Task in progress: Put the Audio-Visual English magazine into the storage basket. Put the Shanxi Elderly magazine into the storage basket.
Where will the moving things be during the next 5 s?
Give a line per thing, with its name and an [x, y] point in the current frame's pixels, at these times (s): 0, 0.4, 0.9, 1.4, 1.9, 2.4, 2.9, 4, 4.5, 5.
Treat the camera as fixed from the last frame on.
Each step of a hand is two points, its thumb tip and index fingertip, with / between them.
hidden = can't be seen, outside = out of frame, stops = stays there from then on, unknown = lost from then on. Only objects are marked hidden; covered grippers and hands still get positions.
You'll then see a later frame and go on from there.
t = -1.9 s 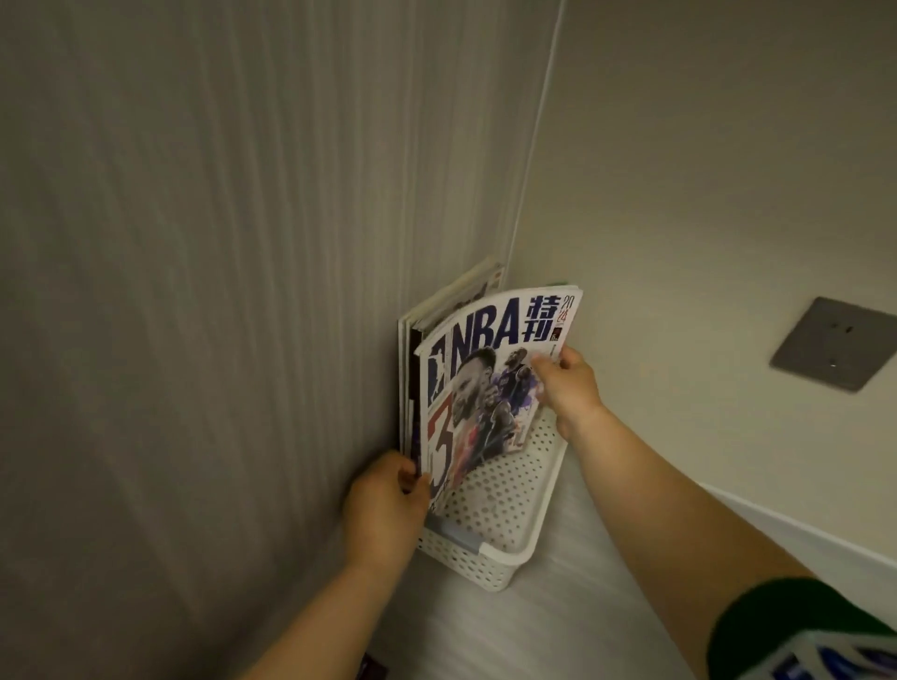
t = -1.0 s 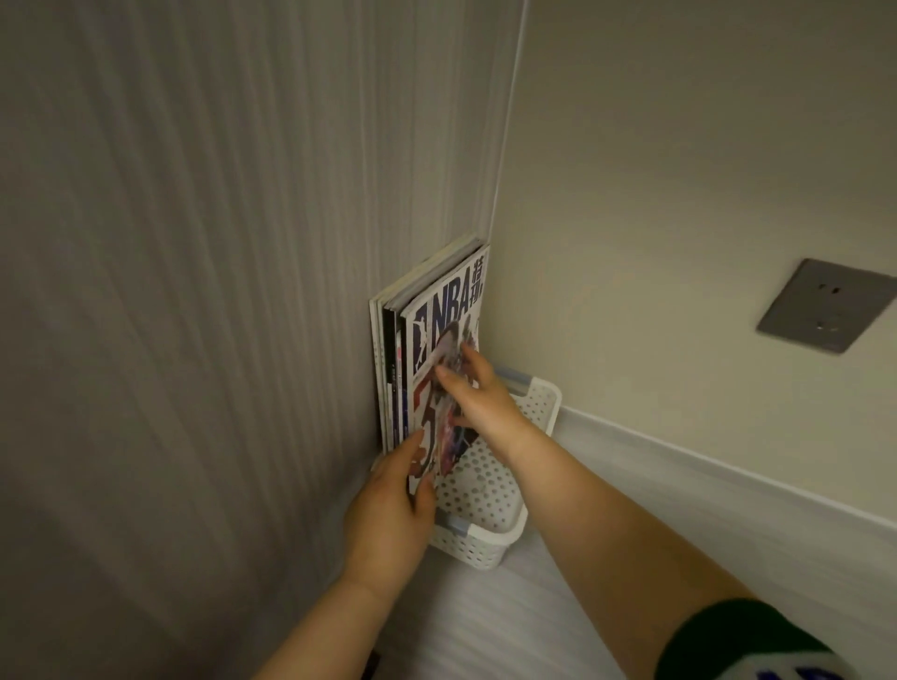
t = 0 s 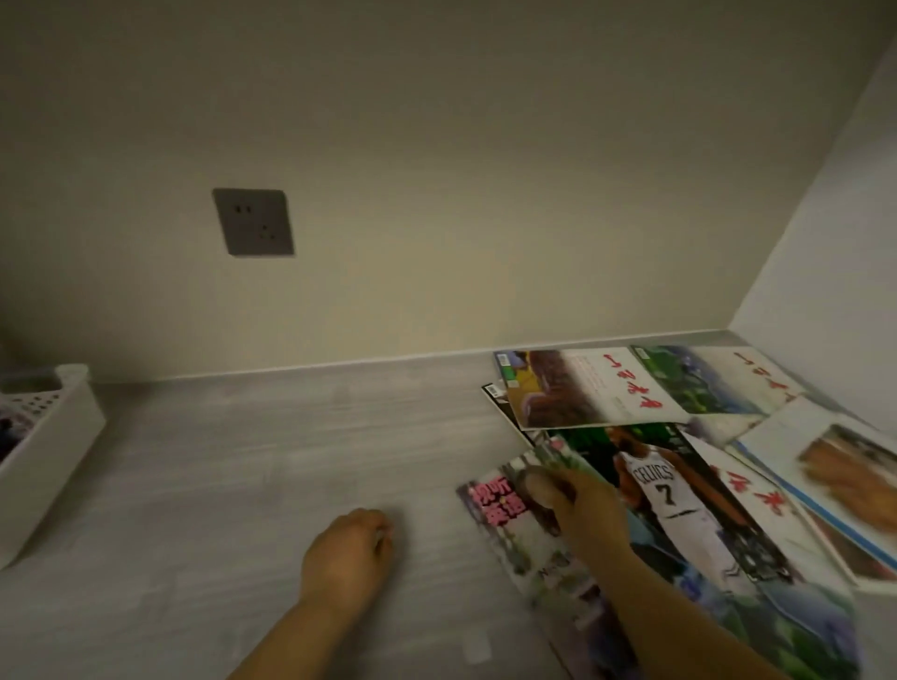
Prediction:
Audio-Visual English magazine with pink title: [547, 561] [565, 570] [565, 560] [539, 513] [348, 436] [22, 334] outside outside outside outside
left hand: [386, 519]/[389, 509] [518, 553]/[473, 505] [510, 514]/[501, 516] [500, 461]/[511, 457] [237, 442]/[245, 444] outside outside outside outside [355, 457]/[356, 470]
right hand: [553, 482]/[549, 471] [603, 524]/[627, 484] [605, 527]/[630, 483] [591, 487]/[589, 467] [404, 420]/[390, 415] [69, 314]/[39, 305] outside outside [31, 425]/[21, 418] [499, 438]/[496, 442]

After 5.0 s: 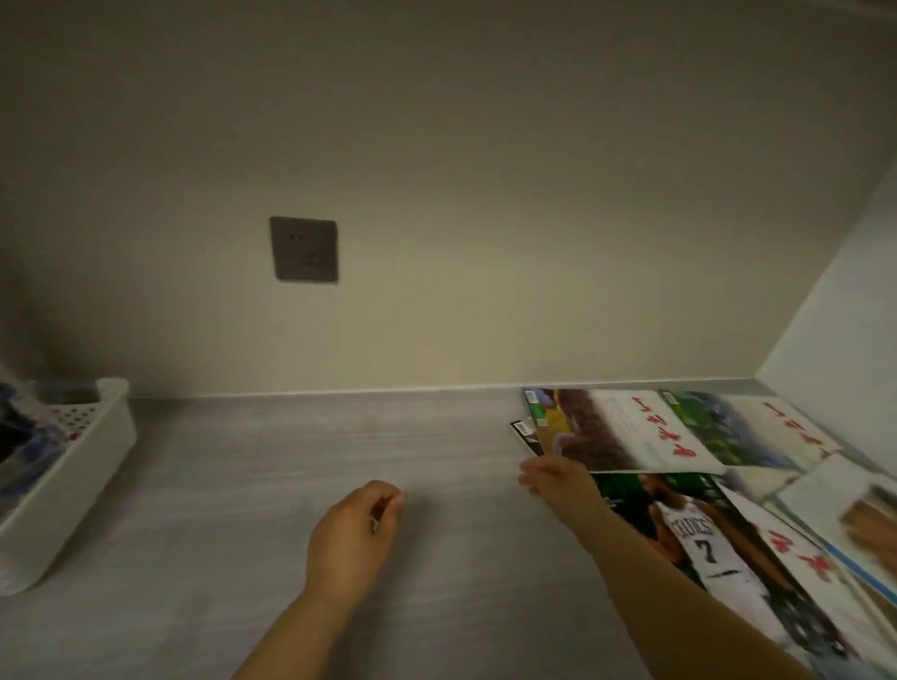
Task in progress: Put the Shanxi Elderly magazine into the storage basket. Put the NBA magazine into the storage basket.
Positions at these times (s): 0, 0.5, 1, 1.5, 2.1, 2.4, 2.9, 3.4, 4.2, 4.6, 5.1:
Shanxi Elderly magazine with brown landscape cover: [621, 430] [621, 430] [621, 430] [589, 429] [578, 477] [549, 495] [452, 451] [228, 412] [17, 378] [28, 410] outside
left hand: [400, 495]/[406, 510] [559, 518]/[563, 495] [596, 505]/[596, 466] [592, 462]/[583, 444] [605, 536]/[610, 513] [607, 562]/[598, 539] [380, 467]/[374, 449] [9, 435]/[35, 402] outside outside outside
right hand: [539, 481]/[534, 486] [694, 534]/[695, 509] [691, 536]/[691, 510] [688, 535]/[689, 506] [659, 505]/[648, 498] [633, 505]/[621, 490] [536, 445]/[523, 422] [239, 406]/[229, 385] [7, 339]/[16, 330] outside/[33, 325] outside

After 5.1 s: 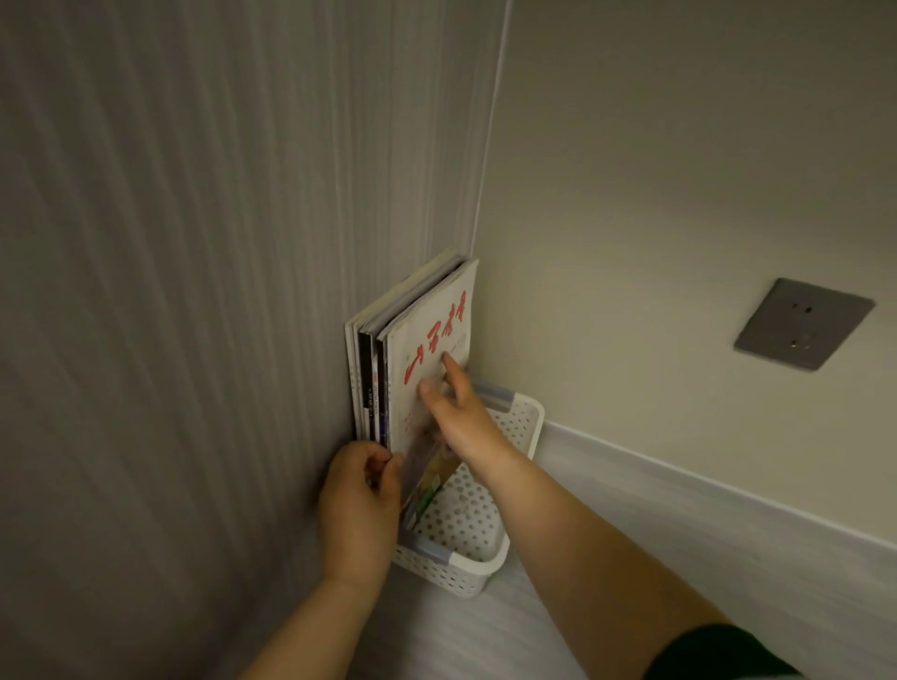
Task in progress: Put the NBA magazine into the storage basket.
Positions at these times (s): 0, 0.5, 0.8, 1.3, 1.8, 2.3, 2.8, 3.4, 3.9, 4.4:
green and black NBA Celtics magazine: outside outside outside outside outside outside outside outside [687, 464] [501, 385]
left hand: [389, 460]/[393, 470] [429, 500]/[444, 504] [562, 599]/[596, 622] outside outside outside outside outside [529, 514]/[563, 484] [416, 444]/[431, 410]
right hand: [418, 378]/[440, 347] [484, 438]/[475, 426] [643, 543]/[617, 526] outside outside outside outside outside [715, 435]/[722, 404] [560, 354]/[553, 337]

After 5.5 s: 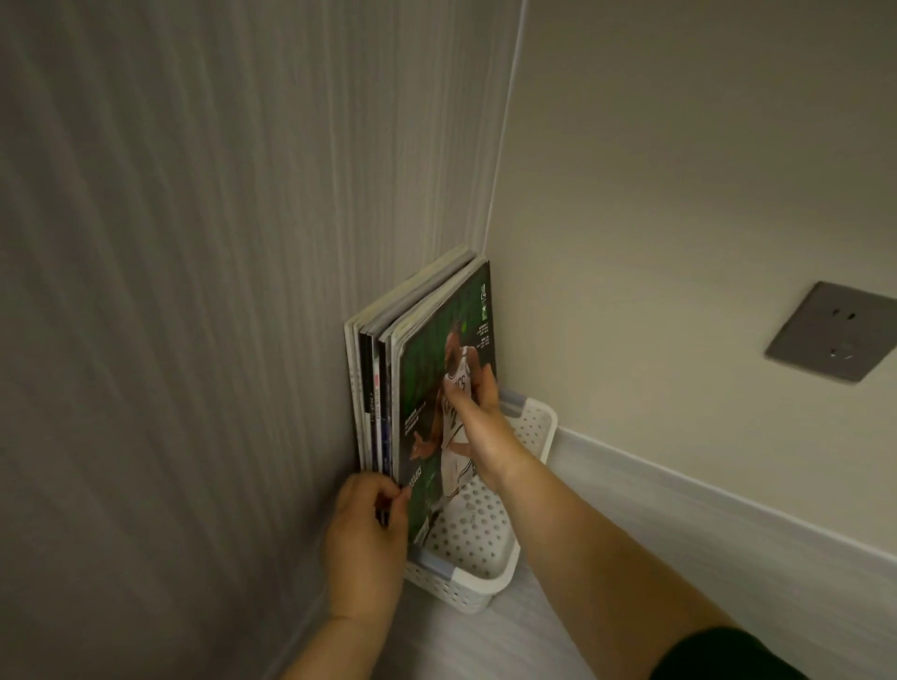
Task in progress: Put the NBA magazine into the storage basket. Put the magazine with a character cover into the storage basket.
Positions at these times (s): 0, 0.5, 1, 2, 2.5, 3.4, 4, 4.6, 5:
left hand: [403, 489]/[403, 499] [400, 490]/[401, 500] [397, 497]/[395, 510] outside outside outside outside outside outside
right hand: [440, 376]/[479, 356] [483, 364]/[508, 344] [480, 385]/[466, 349] outside outside outside outside outside outside

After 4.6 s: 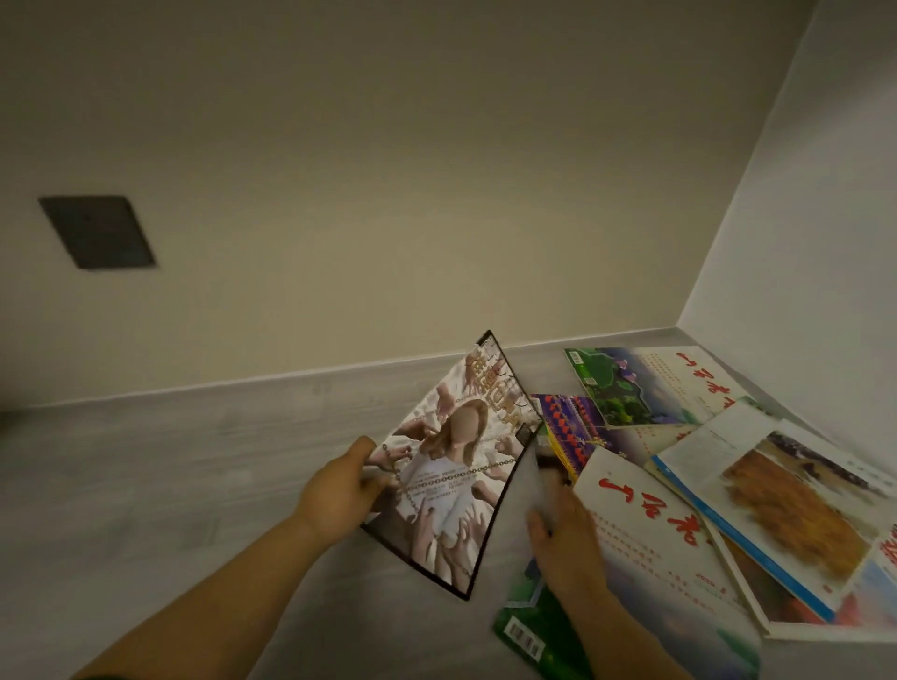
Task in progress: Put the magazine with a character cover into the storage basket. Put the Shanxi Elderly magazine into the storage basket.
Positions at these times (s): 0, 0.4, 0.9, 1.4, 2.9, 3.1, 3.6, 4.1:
black-bordered magazine with girl and hands cover: [451, 463] [365, 368] outside outside outside stops
Shanxi Elderly magazine with green landscape cover: [652, 575] [652, 575] [652, 575] [652, 575] [652, 575] [652, 575] [652, 575] [619, 596]
left hand: [386, 469]/[381, 464] [198, 446]/[208, 412] outside outside outside outside [296, 572]/[306, 567] [506, 606]/[491, 560]
right hand: [538, 500]/[559, 478] [368, 416]/[359, 399] outside outside outside outside [476, 543]/[468, 521] [646, 595]/[672, 564]

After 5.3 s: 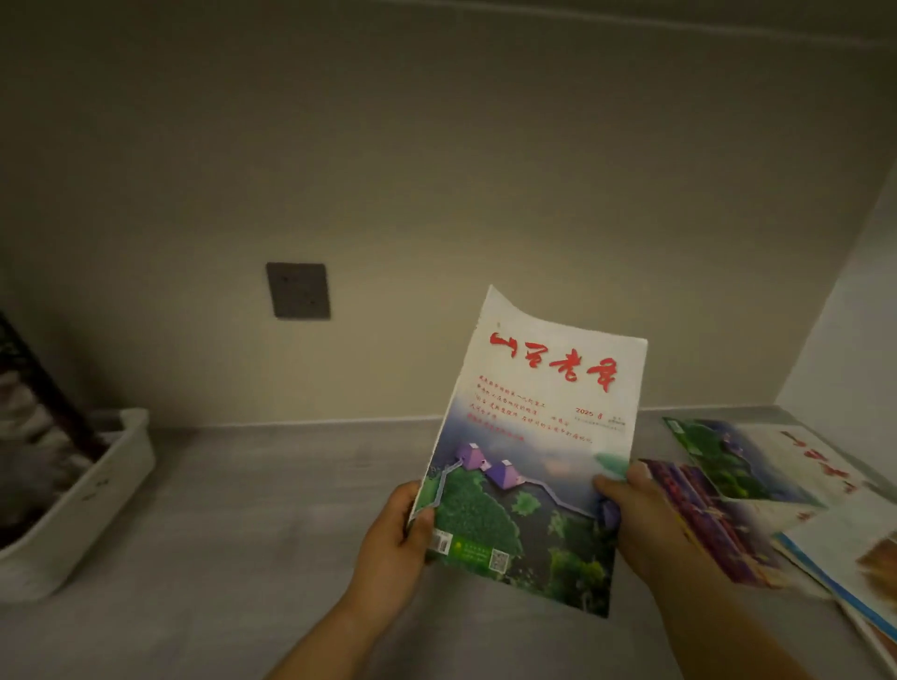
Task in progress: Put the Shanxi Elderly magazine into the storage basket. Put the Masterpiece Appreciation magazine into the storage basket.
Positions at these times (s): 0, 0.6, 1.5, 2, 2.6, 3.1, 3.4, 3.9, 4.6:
Shanxi Elderly magazine with green landscape cover: [535, 456] [59, 415] outside outside outside outside outside hidden hidden
magazine with blue stripe and orange painting: [855, 554] [855, 554] [855, 554] [855, 554] [855, 554] [855, 554] [855, 554] [855, 554] outside
left hand: [427, 507]/[447, 493] outside outside outside outside [8, 562]/outside [263, 548]/[260, 570] [561, 569]/[560, 552] [791, 533]/[761, 517]
right hand: [591, 485]/[583, 466] [156, 417]/[156, 394] [50, 388]/[51, 374] outside/[8, 371] outside [96, 478]/[119, 457] [381, 524]/[380, 515] [751, 586]/[756, 546] [799, 589]/[823, 561]

